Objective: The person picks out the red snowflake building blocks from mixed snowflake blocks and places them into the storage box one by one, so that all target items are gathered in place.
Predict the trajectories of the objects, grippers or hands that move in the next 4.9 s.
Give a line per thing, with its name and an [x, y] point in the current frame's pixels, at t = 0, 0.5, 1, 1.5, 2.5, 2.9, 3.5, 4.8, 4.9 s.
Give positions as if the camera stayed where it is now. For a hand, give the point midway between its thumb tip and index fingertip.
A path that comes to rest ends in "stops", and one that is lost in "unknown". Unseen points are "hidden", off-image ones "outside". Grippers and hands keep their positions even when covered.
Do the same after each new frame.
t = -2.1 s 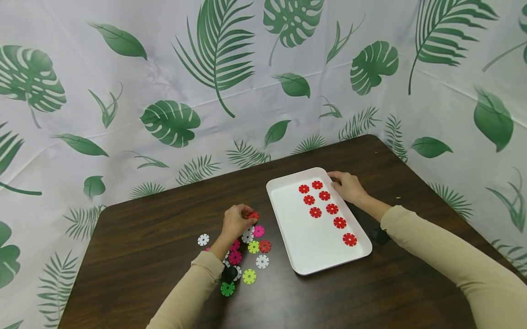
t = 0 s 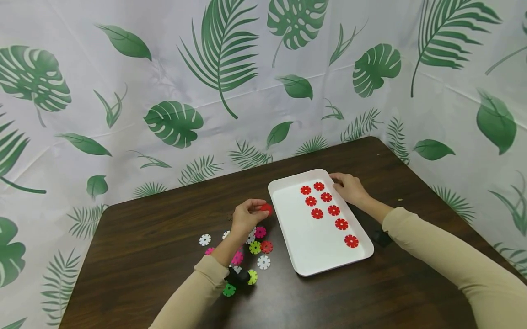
red snowflake block: [266, 209] [311, 219] [324, 226] stops
left hand: [270, 208] [313, 218] [328, 225] [328, 225] [327, 225] [327, 223] [326, 218] [277, 224] [275, 227]

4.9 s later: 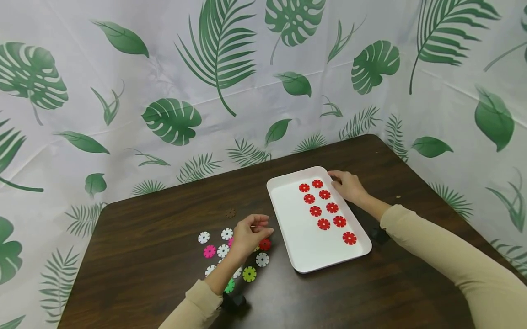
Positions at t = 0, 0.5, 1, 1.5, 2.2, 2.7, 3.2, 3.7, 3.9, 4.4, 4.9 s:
left hand: [273, 224] [269, 235] [269, 239] [269, 240] [269, 242] [269, 243] [270, 243] [270, 243] [271, 243] [271, 242] [270, 237]

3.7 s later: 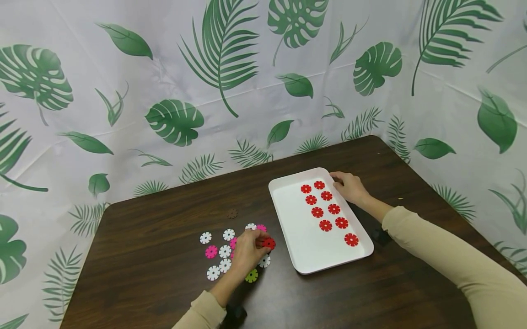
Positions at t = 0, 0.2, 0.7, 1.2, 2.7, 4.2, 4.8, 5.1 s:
red snowflake block: [269, 244] [269, 244] [270, 243] [269, 240] [307, 229] [333, 239] stops
left hand: [272, 244] [272, 244] [273, 243] [271, 238] [310, 228] [335, 238] stops

